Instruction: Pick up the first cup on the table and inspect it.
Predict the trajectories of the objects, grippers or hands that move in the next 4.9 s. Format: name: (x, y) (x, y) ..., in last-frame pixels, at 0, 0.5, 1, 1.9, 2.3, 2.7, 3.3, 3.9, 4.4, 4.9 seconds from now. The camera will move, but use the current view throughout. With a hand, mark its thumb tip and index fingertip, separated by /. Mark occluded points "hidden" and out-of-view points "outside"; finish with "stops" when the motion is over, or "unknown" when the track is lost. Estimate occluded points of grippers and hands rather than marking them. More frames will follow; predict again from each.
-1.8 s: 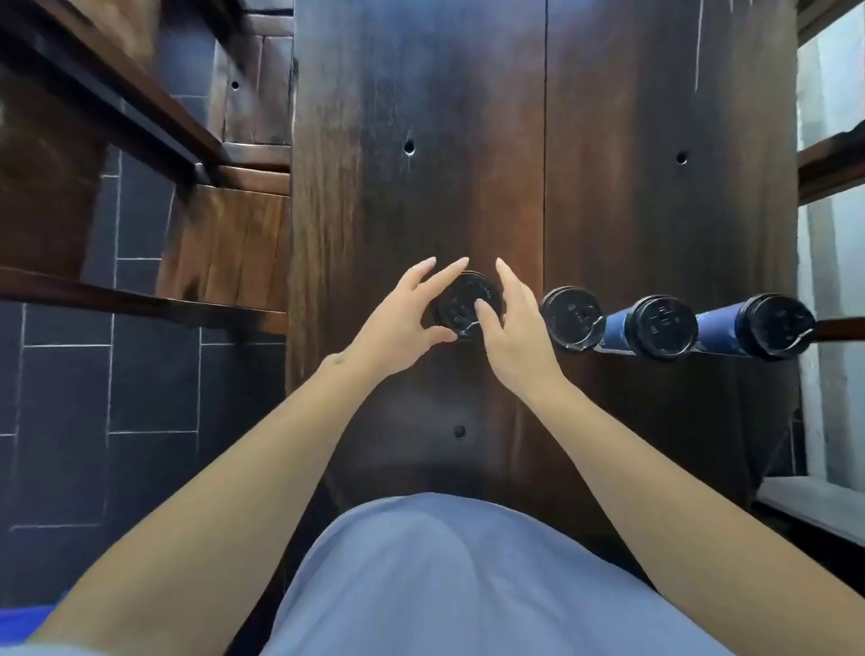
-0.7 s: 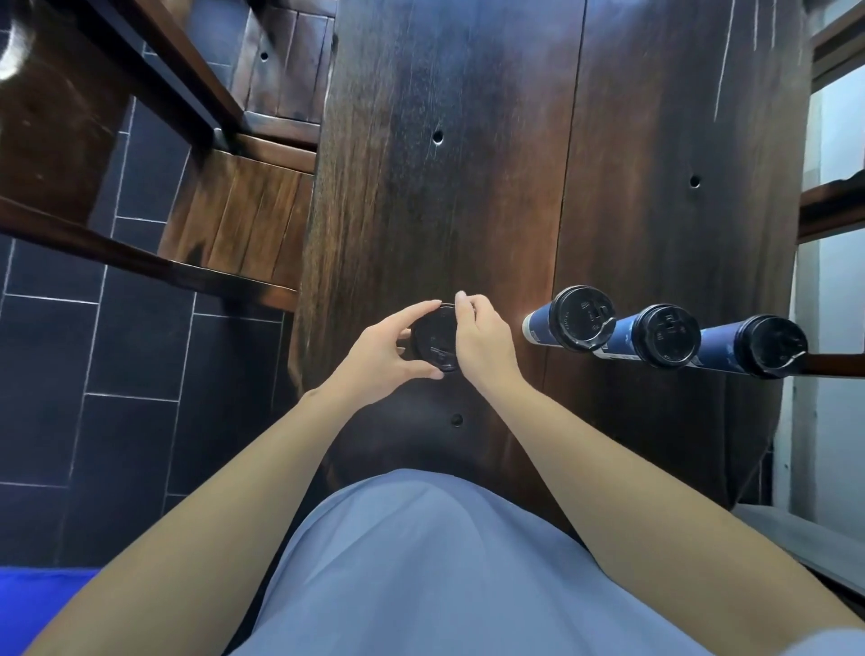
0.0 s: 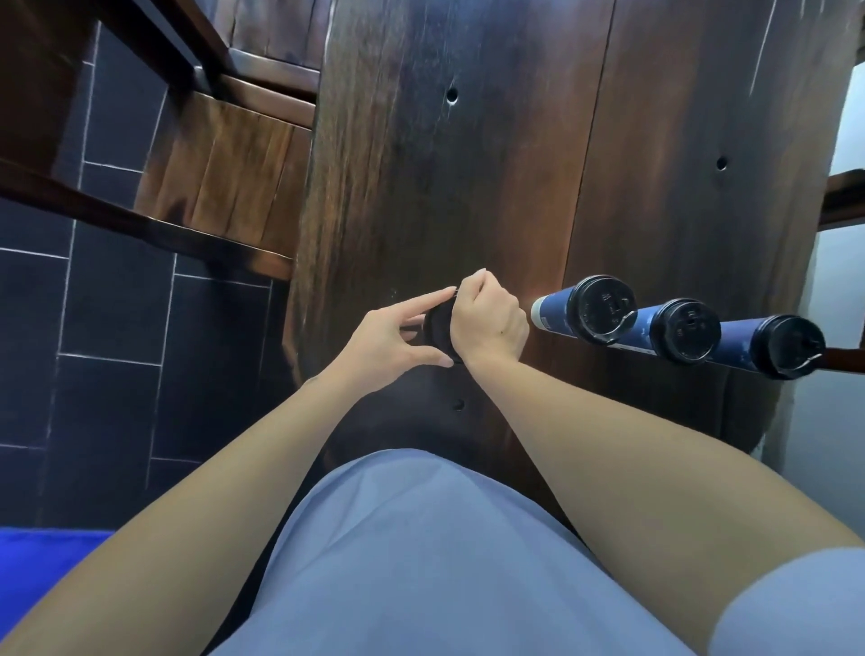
blue paper cup with black lid: (441, 327) (441, 328) (457, 327) (457, 356) (491, 393) (508, 426) (524, 399) (591, 457) (591, 464) (604, 481)
left hand: (448, 360)/(450, 291) (448, 359)/(450, 290) (441, 363)/(448, 289) (458, 348)/(454, 293) (471, 349)/(450, 313) (469, 393)/(503, 320) (452, 406)/(460, 333) (477, 495)/(491, 353) (475, 484)/(484, 354) (485, 508)/(498, 361)
right hand: (480, 271)/(469, 296) (479, 272)/(468, 295) (491, 292)/(472, 312) (471, 351)/(484, 305) (489, 329)/(493, 306) (488, 355)/(475, 335) (578, 427)/(590, 359) (668, 475)/(662, 383) (667, 490)/(693, 382) (682, 512)/(710, 399)

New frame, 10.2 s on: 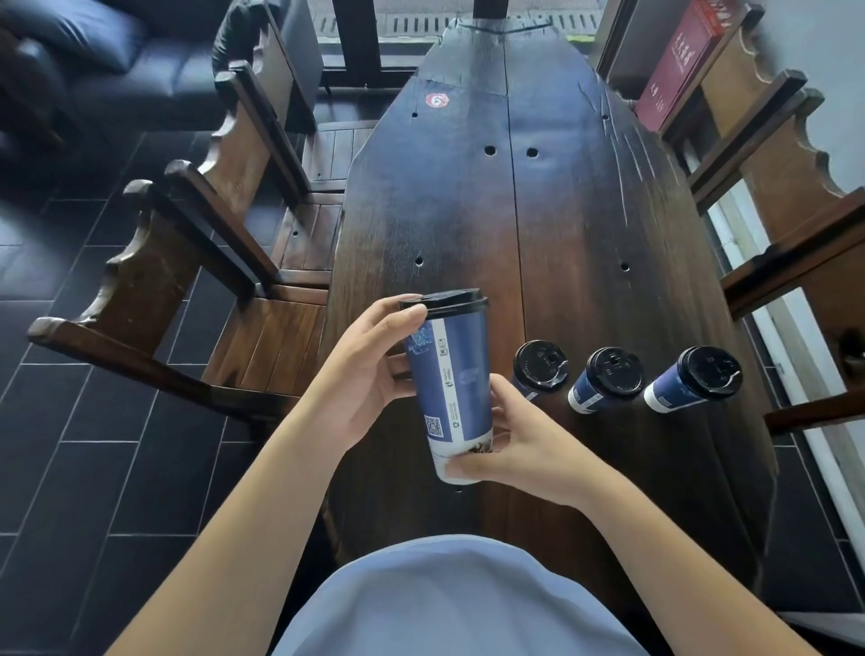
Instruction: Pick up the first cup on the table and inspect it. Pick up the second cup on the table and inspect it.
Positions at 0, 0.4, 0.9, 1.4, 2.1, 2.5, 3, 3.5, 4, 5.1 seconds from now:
blue paper cup with black lid: (450, 381) (448, 379) (428, 397) (422, 369) (409, 321) (406, 331) (400, 337) (396, 338) (413, 329) (413, 329)
blue paper cup with black lid: (537, 371) (537, 371) (537, 371) (537, 371) (537, 371) (537, 371) (537, 371) (537, 371) (537, 371) (502, 349)
left hand: (422, 316)/(432, 309) (428, 323)/(428, 304) (420, 338)/(426, 342) (414, 347)/(412, 339) (407, 354)/(396, 315) (405, 365)/(394, 326) (399, 371)/(388, 331) (393, 373)/(383, 330) (449, 337)/(444, 311) (497, 369)/(492, 325)
right hand: (444, 461)/(453, 387) (471, 308)/(465, 297) (434, 335)/(441, 343) (422, 342)/(430, 336) (419, 353)/(428, 313) (417, 363)/(425, 324) (412, 369)/(418, 329) (406, 370)/(416, 327) (471, 360)/(480, 329) (508, 366)/(509, 322)

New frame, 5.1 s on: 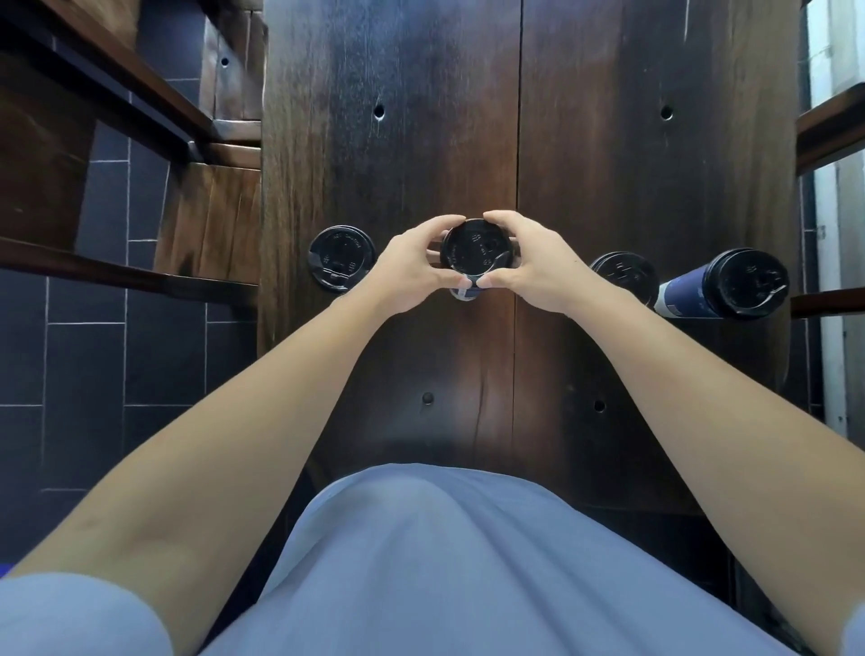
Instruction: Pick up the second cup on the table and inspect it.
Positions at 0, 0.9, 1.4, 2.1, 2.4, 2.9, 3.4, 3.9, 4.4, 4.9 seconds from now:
blue paper cup with black lid: (476, 256) (437, 273) (430, 276) (449, 270) (452, 270) (456, 321) (471, 306) (486, 315) (489, 312) (526, 343)
left hand: (465, 287)/(464, 224) (444, 315)/(429, 247) (447, 316)/(425, 248) (448, 313)/(427, 246) (453, 294)/(430, 238) (455, 328)/(478, 246) (418, 305)/(421, 252) (419, 353)/(419, 274) (422, 367)/(421, 271) (461, 423)/(446, 299)
right hand: (480, 284)/(487, 219) (448, 213)/(441, 249) (454, 216)/(448, 250) (456, 296)/(457, 244) (465, 296)/(461, 232) (469, 300)/(453, 261) (517, 343)/(517, 266) (549, 349)/(539, 273) (557, 339)/(553, 262) (601, 370)/(605, 286)

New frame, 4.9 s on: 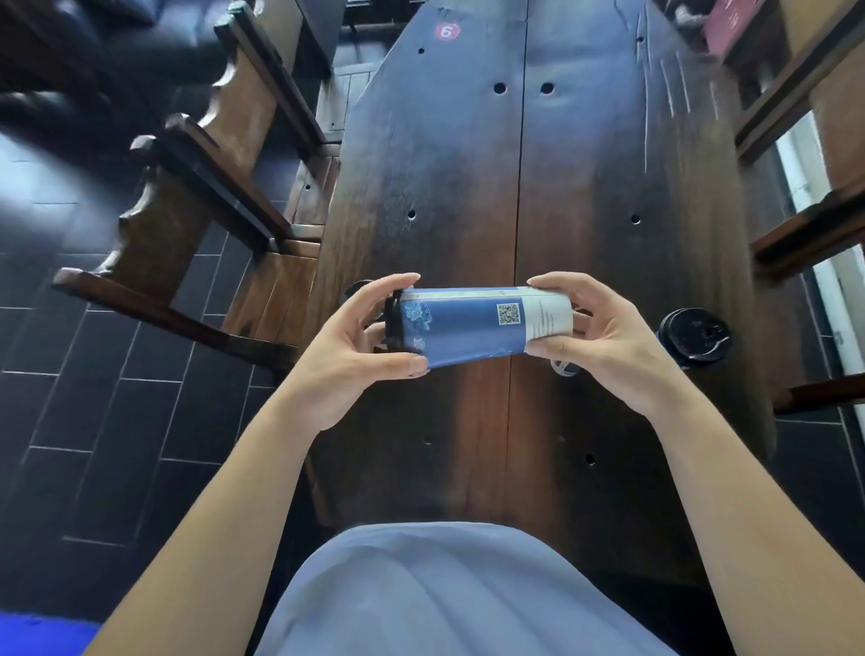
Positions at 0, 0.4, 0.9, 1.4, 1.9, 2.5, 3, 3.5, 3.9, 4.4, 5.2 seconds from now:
blue paper cup with black lid: (476, 323) (455, 326) (390, 343) (388, 344) (435, 331) (441, 324) (450, 330) (451, 339) (455, 336) (462, 340) (466, 344)
left hand: (424, 369)/(423, 291) (403, 362)/(402, 290) (336, 378)/(350, 303) (341, 386)/(349, 304) (376, 373)/(388, 291) (380, 357)/(390, 275) (386, 369)/(393, 284) (389, 363)/(394, 285) (397, 362)/(396, 285) (396, 363)/(402, 281) (397, 360)/(405, 273)
right hand: (531, 348)/(532, 289) (515, 357)/(519, 285) (457, 369)/(464, 305) (452, 381)/(461, 308) (492, 365)/(499, 291) (502, 353)/(506, 284) (508, 366)/(514, 288) (512, 374)/(518, 291) (521, 369)/(526, 287) (525, 375)/(529, 292) (530, 359)/(524, 307)

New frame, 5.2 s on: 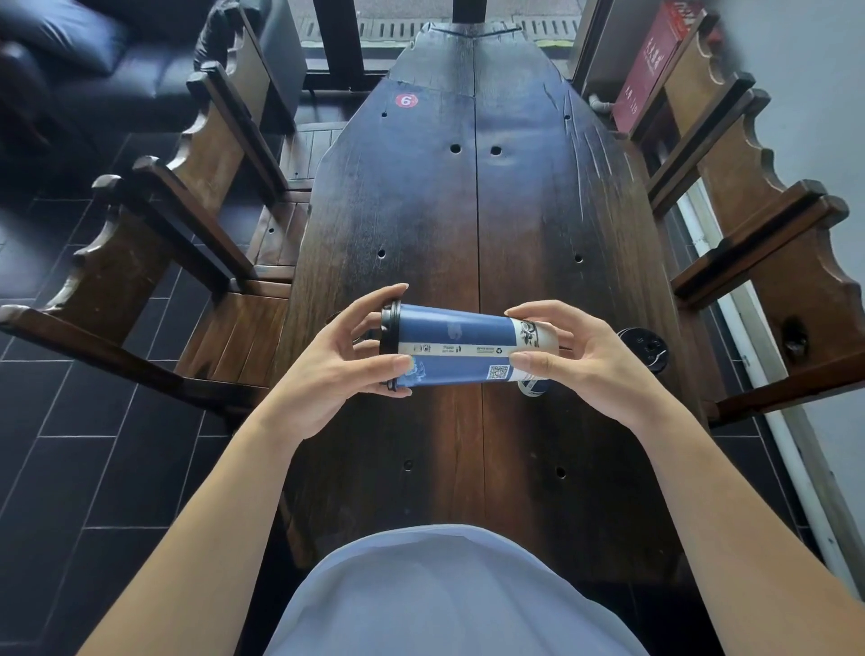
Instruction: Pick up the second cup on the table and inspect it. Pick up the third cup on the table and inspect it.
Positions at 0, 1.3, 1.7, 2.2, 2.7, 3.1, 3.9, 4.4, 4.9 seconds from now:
blue paper cup with black lid: (466, 346) (439, 361) (442, 368) (448, 390) (439, 357) (426, 331) stops
blue paper cup with black lid: (534, 385) (534, 385) (534, 385) (534, 385) (534, 385) (534, 385) (534, 385) (534, 385) (524, 319)
left hand: (407, 362)/(407, 290) (417, 305)/(417, 297) (438, 325)/(429, 308) (442, 361)/(436, 343) (436, 359)/(425, 331) (424, 354)/(414, 315) (423, 339)/(408, 305) (540, 375)/(531, 325) (514, 363)/(502, 322)
right hand: (520, 358)/(510, 317) (441, 408)/(442, 367) (466, 317)/(454, 301) (454, 358)/(458, 338) (446, 353)/(447, 327) (440, 350)/(435, 310) (473, 343)/(486, 306) (550, 373)/(568, 327) (515, 358)/(520, 320)

